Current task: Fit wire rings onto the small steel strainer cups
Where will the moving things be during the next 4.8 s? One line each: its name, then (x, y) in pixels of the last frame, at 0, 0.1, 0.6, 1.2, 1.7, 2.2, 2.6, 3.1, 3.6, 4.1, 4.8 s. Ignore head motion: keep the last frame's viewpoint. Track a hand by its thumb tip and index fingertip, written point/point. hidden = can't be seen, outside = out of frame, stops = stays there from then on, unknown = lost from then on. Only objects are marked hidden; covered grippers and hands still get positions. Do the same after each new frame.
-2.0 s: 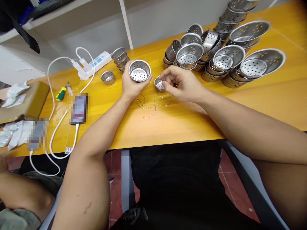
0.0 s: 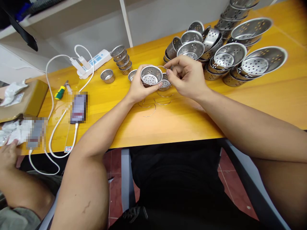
thin wire ring: (163, 68) (163, 69) (163, 69) (163, 69) (162, 70) (162, 71) (162, 75) (160, 77) (159, 76) (159, 77) (163, 71)
left hand: (156, 88)/(151, 67) (156, 88)/(151, 65) (158, 85)/(152, 68) (154, 84)/(150, 64) (158, 88)/(152, 70) (159, 89)/(153, 70) (159, 88)/(154, 71) (160, 94)/(156, 74) (158, 88)/(152, 68) (158, 89)/(152, 70) (156, 86)/(152, 67)
right hand: (157, 74)/(166, 71) (157, 74)/(166, 72) (158, 73)/(165, 73) (159, 74)/(165, 73) (158, 74)/(165, 73) (157, 76)/(163, 75) (156, 80)/(161, 77) (154, 83)/(161, 82) (156, 81)/(160, 80) (156, 81)/(162, 79) (158, 75)/(165, 74)

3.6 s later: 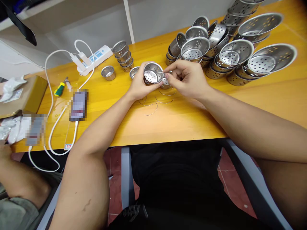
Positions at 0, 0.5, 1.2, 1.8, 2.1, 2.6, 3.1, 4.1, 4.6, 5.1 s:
small perforated steel strainer cup: (153, 73) (153, 74) (154, 72) (154, 73) (153, 76) (155, 76) (157, 79) stops
thin wire ring: (162, 73) (162, 74) (166, 68) (166, 69) (165, 69) (166, 71) (169, 73) (167, 72) (167, 72) (166, 70)
left hand: (160, 86)/(155, 65) (160, 87)/(154, 67) (158, 83)/(154, 64) (159, 86)/(154, 65) (162, 88)/(154, 69) (160, 88)/(156, 68) (162, 92)/(160, 67) (165, 96)/(159, 71) (166, 96)/(159, 71) (165, 96)/(159, 69)
right hand: (159, 79)/(163, 77) (159, 78)/(165, 76) (161, 72)/(168, 71) (161, 73)/(168, 73) (161, 74)/(168, 73) (159, 75)/(167, 74) (159, 76)/(164, 75) (158, 75)/(162, 76) (158, 75)/(162, 76) (158, 75)/(161, 73)

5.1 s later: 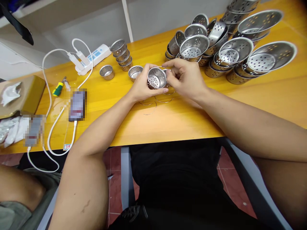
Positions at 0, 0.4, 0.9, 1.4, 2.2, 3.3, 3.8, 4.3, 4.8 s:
thin wire ring: (165, 69) (165, 70) (166, 71) (165, 70) (164, 71) (168, 62) (166, 66) stops
left hand: (164, 95)/(158, 68) (164, 94)/(158, 69) (164, 96)/(158, 69) (163, 94)/(159, 69) (161, 92)/(157, 65) (158, 87)/(154, 64) (162, 90)/(158, 64) (164, 92)/(158, 65) (164, 94)/(159, 65)
right hand: (157, 74)/(160, 72) (156, 76)/(160, 76) (156, 76)/(160, 76) (155, 77)/(159, 73) (163, 70)/(161, 71) (164, 64)/(172, 64) (159, 71)/(164, 70) (156, 74)/(161, 73) (156, 73)/(160, 70)

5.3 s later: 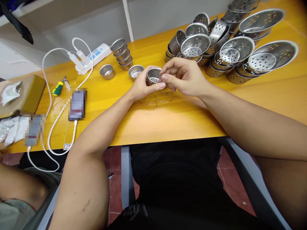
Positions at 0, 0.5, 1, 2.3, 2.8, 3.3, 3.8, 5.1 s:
small perforated steel strainer cup: (154, 76) (156, 77) (157, 77) (156, 72) (156, 69) (188, 45) (216, 15) (206, 39)
small perforated steel strainer cup: (168, 79) (168, 79) (168, 79) (168, 79) (168, 79) (168, 79) (158, 78) (153, 71)
left hand: (159, 88)/(160, 71) (163, 90)/(161, 71) (166, 88)/(161, 72) (164, 82)/(157, 60) (160, 79)/(155, 49) (161, 88)/(162, 74) (161, 88)/(155, 80) (157, 81)/(151, 57)
right hand: (159, 82)/(163, 75) (158, 79)/(167, 76) (157, 82)/(166, 79) (155, 92)/(157, 81) (157, 88)/(157, 79) (181, 53)/(187, 57) (208, 33)/(209, 20) (204, 36)/(197, 29)

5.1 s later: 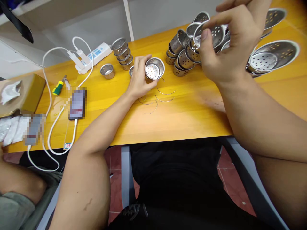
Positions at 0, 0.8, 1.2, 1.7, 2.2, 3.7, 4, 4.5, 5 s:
small perforated steel strainer cup: (207, 38) (260, 101) stops
small perforated steel strainer cup: (154, 70) (136, 60) (139, 61) (139, 59) (142, 60) (146, 66) (152, 65) (157, 69) (159, 71)
thin wire ring: hidden (162, 90) (168, 95) (165, 82) (165, 78) (164, 66) (170, 58) (167, 62) (166, 64)
left hand: (158, 81)/(152, 56) (143, 60)/(128, 53) (147, 63)/(132, 52) (147, 64)/(132, 49) (149, 68)/(133, 50) (154, 76)/(143, 55) (155, 77)/(146, 51) (160, 84)/(153, 58) (164, 88)/(156, 59)
right hand: (206, 35)/(198, 28) (167, 94)/(165, 96) (180, 101)/(180, 101) (170, 94)/(174, 91) (168, 94)/(172, 90) (160, 77)/(167, 71) (163, 68)/(171, 65) (159, 71)/(165, 66) (157, 71)/(161, 66)

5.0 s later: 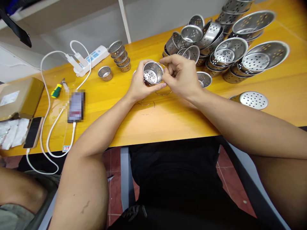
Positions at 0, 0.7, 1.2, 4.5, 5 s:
small perforated steel strainer cup: (153, 74) (154, 76) (153, 76) (141, 65) (142, 66)
thin wire ring: (162, 66) (158, 74) (156, 78) hidden hidden
left hand: (161, 89)/(152, 61) (158, 88)/(155, 67) (159, 88)/(155, 68) (148, 73)/(137, 59) (149, 74)/(137, 60)
right hand: (153, 73)/(157, 68) (154, 80)/(164, 76) (151, 84)/(160, 77) unknown

